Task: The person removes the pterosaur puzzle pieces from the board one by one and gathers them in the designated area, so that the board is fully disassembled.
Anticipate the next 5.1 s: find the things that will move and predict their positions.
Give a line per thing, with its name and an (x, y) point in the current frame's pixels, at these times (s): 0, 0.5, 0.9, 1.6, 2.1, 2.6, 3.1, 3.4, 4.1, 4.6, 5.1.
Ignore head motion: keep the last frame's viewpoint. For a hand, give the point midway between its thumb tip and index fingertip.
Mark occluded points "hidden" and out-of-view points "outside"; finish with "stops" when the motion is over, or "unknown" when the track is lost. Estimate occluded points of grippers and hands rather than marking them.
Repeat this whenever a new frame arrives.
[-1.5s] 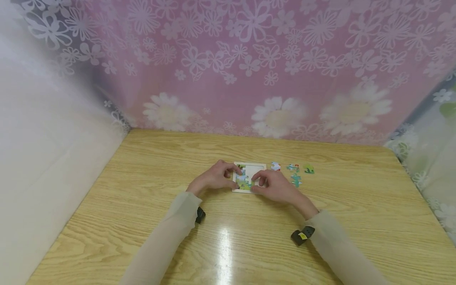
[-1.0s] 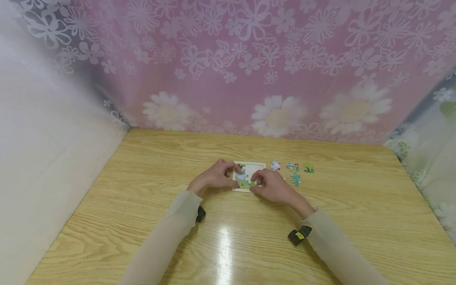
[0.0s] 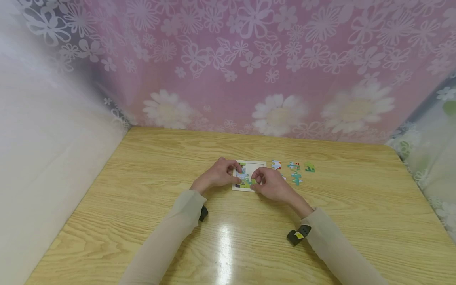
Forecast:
green and blue edge puzzle piece: (248, 182) (248, 182) (256, 181) (275, 180) (295, 181) (309, 182) (312, 181) stops
left hand: (246, 177) (246, 177) (246, 177) (245, 180) (245, 180) (244, 181) (244, 181) (244, 181) (242, 167) stops
right hand: (256, 183) (258, 182) (265, 178) (284, 178) (304, 179) (317, 178) (320, 178) (319, 177) (307, 168) (282, 163) (263, 166)

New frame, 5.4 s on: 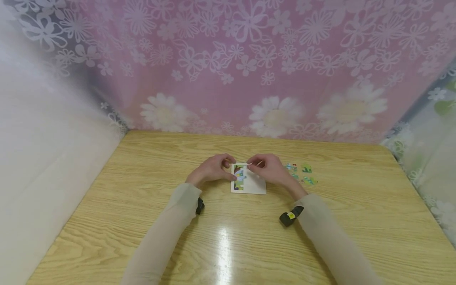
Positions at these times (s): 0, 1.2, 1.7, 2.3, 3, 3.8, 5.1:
brown, green and blue corner puzzle piece: (239, 169) (239, 169) (238, 168) (238, 167) (238, 168) (238, 167) (260, 172)
right hand: (252, 165) (247, 171) (246, 167) (246, 165) (246, 164) (245, 164) (269, 169)

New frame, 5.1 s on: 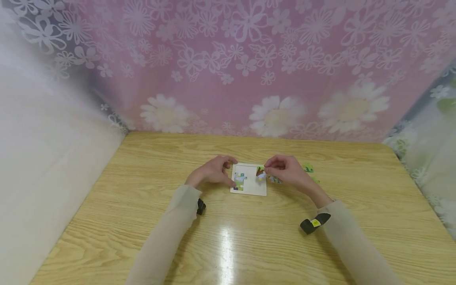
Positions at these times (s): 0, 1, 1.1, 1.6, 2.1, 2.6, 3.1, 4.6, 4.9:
brown, green and blue corner puzzle piece: (261, 173) (277, 193) stops
right hand: (270, 169) (285, 188) (285, 188) (284, 188) (279, 182) (261, 173) (250, 173) (247, 175) (246, 174)

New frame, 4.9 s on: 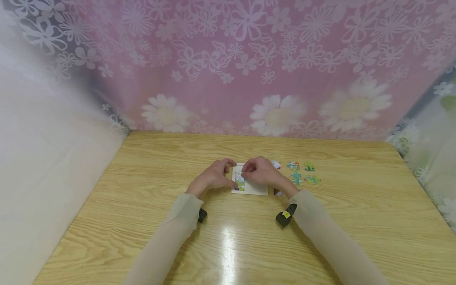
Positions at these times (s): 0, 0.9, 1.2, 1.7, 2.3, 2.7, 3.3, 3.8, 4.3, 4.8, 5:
pale blue edge puzzle piece: (240, 177) (248, 176) (259, 176) (280, 183) (298, 194) stops
right hand: (247, 174) (256, 172) (267, 175) (289, 181) (305, 192) (306, 191) (304, 186) (286, 182) (265, 181) (251, 181) (248, 183)

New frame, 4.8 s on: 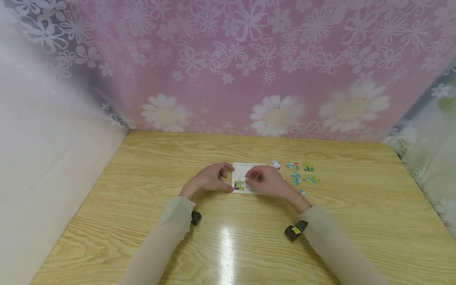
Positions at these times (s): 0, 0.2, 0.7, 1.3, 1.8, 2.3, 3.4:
green corner puzzle piece with dark patch: (239, 186) (239, 186) (240, 186) (241, 184) (254, 181) (275, 179) (314, 192)
right hand: (251, 180) (248, 182) (248, 183) (251, 181) (263, 177) (284, 177) (320, 188)

